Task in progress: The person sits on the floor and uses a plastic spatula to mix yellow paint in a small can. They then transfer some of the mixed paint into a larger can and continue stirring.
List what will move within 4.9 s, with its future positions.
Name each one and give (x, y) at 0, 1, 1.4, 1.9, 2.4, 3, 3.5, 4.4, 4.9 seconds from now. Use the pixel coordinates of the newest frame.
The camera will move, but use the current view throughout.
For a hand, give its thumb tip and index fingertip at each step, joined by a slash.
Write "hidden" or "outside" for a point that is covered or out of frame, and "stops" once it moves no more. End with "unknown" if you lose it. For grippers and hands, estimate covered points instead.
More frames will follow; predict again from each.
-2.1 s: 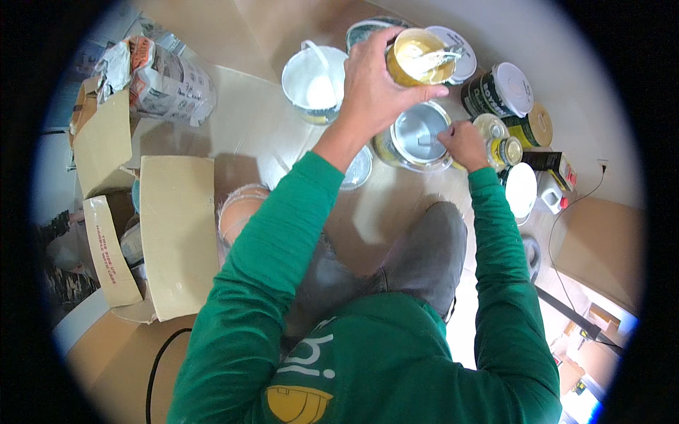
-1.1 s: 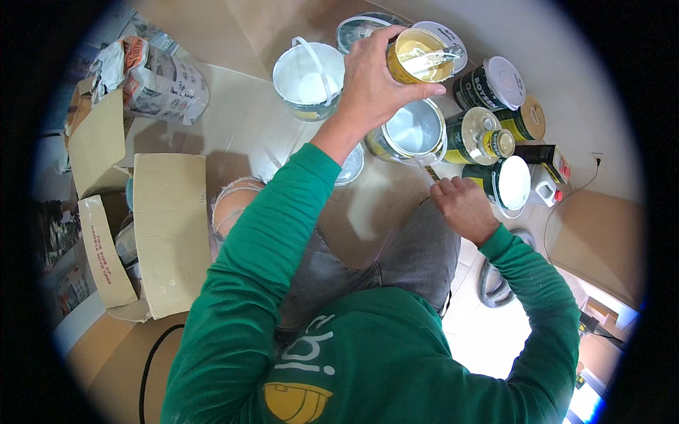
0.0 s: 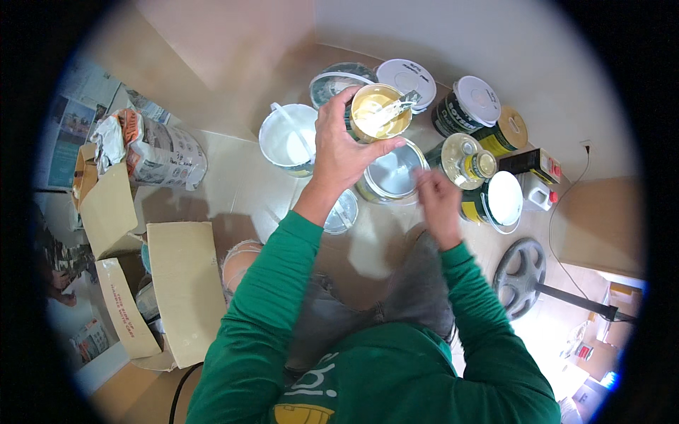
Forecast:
small yellow paint can: (379, 113) (407, 132) (410, 131) (410, 132) (413, 138) (414, 138) (417, 142) stops
paint-stained spatula with dark handle: (393, 109) (416, 124) (429, 113) (424, 113) (418, 113) (445, 128) (447, 130) (446, 146) (429, 135)
left hand: (401, 145)/(358, 92) (419, 161)/(392, 103) (424, 165)/(395, 104) (423, 165)/(396, 105) (427, 170)/(401, 110) (427, 173)/(400, 112) (429, 175)/(405, 116) stops
right hand: (418, 176)/(413, 174) (447, 108)/(453, 111) (455, 105)/(459, 106) (450, 103)/(452, 108) (450, 101)/(455, 101) (464, 111)/(468, 110) (464, 114)/(471, 116) (460, 118)/(463, 119) (464, 117)/(468, 120)

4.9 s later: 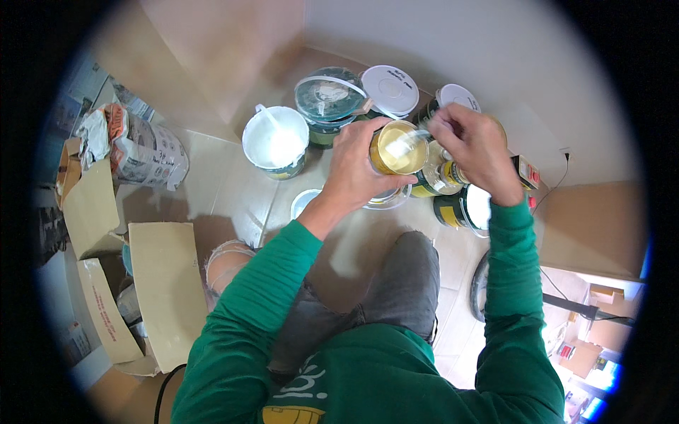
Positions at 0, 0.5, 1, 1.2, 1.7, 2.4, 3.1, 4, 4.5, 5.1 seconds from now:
paint-stained spatula with dark handle: (408, 141) (407, 143) (432, 138) (411, 126) (403, 134) (425, 132) (421, 175) (432, 142) (411, 141) (430, 131)
right hand: (444, 124)/(448, 126) (441, 128)/(444, 127) (453, 126)/(455, 125) (442, 122)/(443, 121) (438, 120)/(442, 120) (453, 128)/(457, 125) (454, 212)/(444, 193) (457, 133)/(463, 134) (443, 129)/(446, 131) (451, 126)/(455, 128)

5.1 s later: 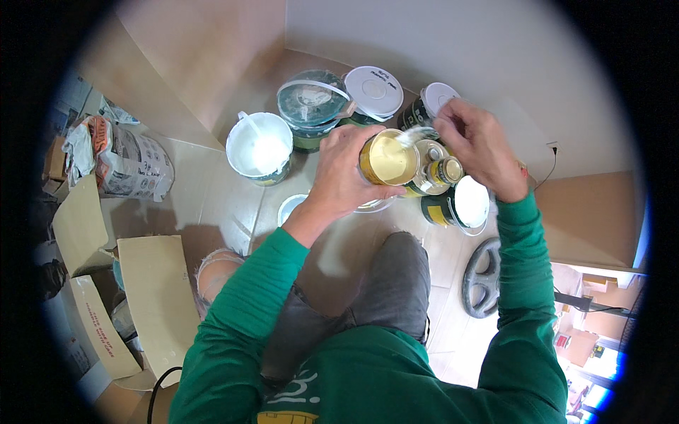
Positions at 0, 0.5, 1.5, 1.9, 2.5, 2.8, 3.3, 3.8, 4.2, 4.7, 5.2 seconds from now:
small yellow paint can: (389, 158) (389, 156) (383, 150) (389, 153) (381, 147) (364, 113) (258, 10) (185, 44) (176, 62) (172, 68) (193, 70)
paint-stained spatula with dark handle: (416, 135) (404, 134) (405, 129) (404, 135) (399, 122) (376, 98) outside (225, 9) (192, 34) (190, 40) (204, 36)
left hand: (398, 193)/(382, 130) (397, 189)/(379, 127) (392, 182)/(371, 120) (400, 187)/(381, 121) (394, 182)/(368, 115) (382, 150)/(341, 79) (304, 57)/outside (223, 49)/(164, 41) (203, 64)/(154, 64) (198, 69)/(152, 72) (224, 85)/(166, 64)
right hand: (437, 129)/(441, 131) (434, 131)/(439, 132) (440, 115)/(445, 117) (442, 129)/(443, 130) (432, 120)/(436, 123) (420, 83)/(420, 96) outside outside (231, 9)/(230, 19) (225, 14)/(226, 23) (234, 6)/(244, 11)

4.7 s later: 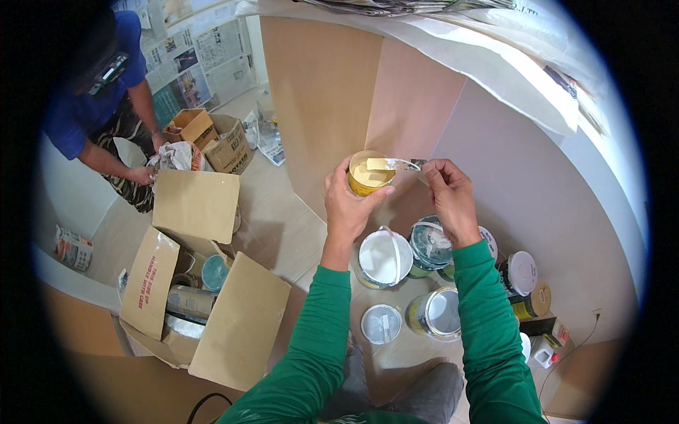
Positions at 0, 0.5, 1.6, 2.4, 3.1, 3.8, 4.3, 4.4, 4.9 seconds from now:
small yellow paint can: (370, 173) (388, 188) (460, 248) (503, 352) (528, 407) (603, 419) hidden hidden hidden
paint-stained spatula with dark handle: (395, 164) (413, 176) (473, 231) (534, 349) (544, 410) hidden hidden hidden hidden
left hand: (392, 191)/(349, 160) (404, 214)/(369, 168) (464, 277)/(456, 225) (494, 378)/(510, 331) outside/(543, 387) unknown
right hand: (426, 164)/(422, 169) (441, 170)/(442, 174) (500, 230)/(499, 229) (557, 354)/(554, 356) (560, 415)/(556, 419) unknown

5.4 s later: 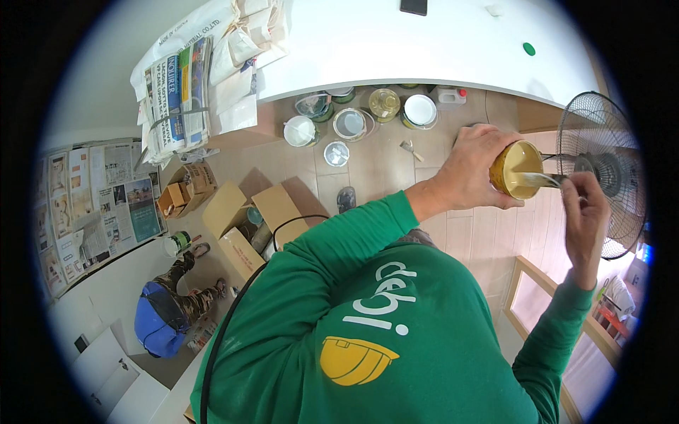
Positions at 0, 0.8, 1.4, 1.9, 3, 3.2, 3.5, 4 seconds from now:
small yellow paint can: (518, 170) (561, 200) (579, 273) (592, 313) (648, 250) (654, 235) (667, 207) (673, 198)
paint-stained spatula with dark handle: (537, 179) (591, 216) (598, 297) (606, 319) (650, 253) (655, 238) (668, 210) (674, 201)
left hand: (514, 208)/(521, 140) (548, 229)/(577, 179) (561, 291)/(600, 258) (581, 326)/(605, 305) (645, 258)/(653, 244) (652, 243)/(657, 230) (666, 216)/(670, 204) unknown
right hand: (569, 178)/(569, 183) (607, 230)/(606, 232) (605, 308)/(602, 311) (609, 331)/(606, 331) (654, 267)/(648, 261) (655, 257)/(651, 251) (651, 237)/(649, 235) (617, 243)/(615, 244)

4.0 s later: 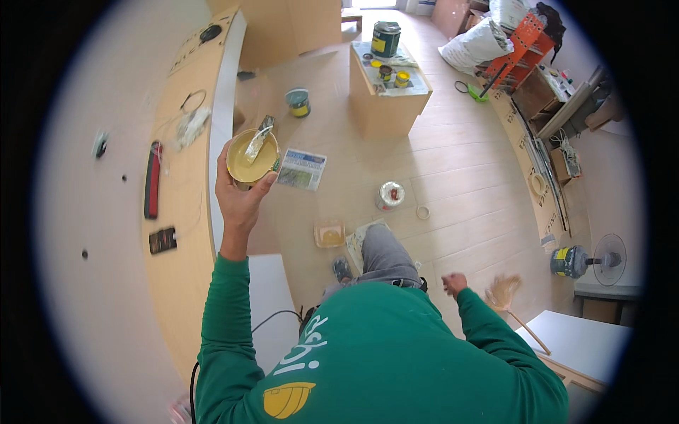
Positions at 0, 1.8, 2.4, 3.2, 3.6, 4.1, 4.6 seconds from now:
small yellow paint can: (253, 157) (419, 76) (412, 78) stops
paint-stained spatula with dark handle: (259, 140) (418, 71) stops
crumpled whitish rag: hidden hidden hidden hidden hidden (486, 37) (481, 15)
left hand: (275, 175)/(237, 139) (426, 84)/(409, 76) (435, 102)/(421, 104) (453, 89)/(450, 92) (459, 85)/(455, 89) (466, 43)/(460, 44) (506, 56)/(503, 58)
right hand: (437, 276)/(439, 281) (474, 87)/(476, 90) (489, 86)/(490, 90) (513, 100)/(514, 106) (506, 55)/(507, 59) (485, 36)/(486, 36) (482, 10)/(481, 11)

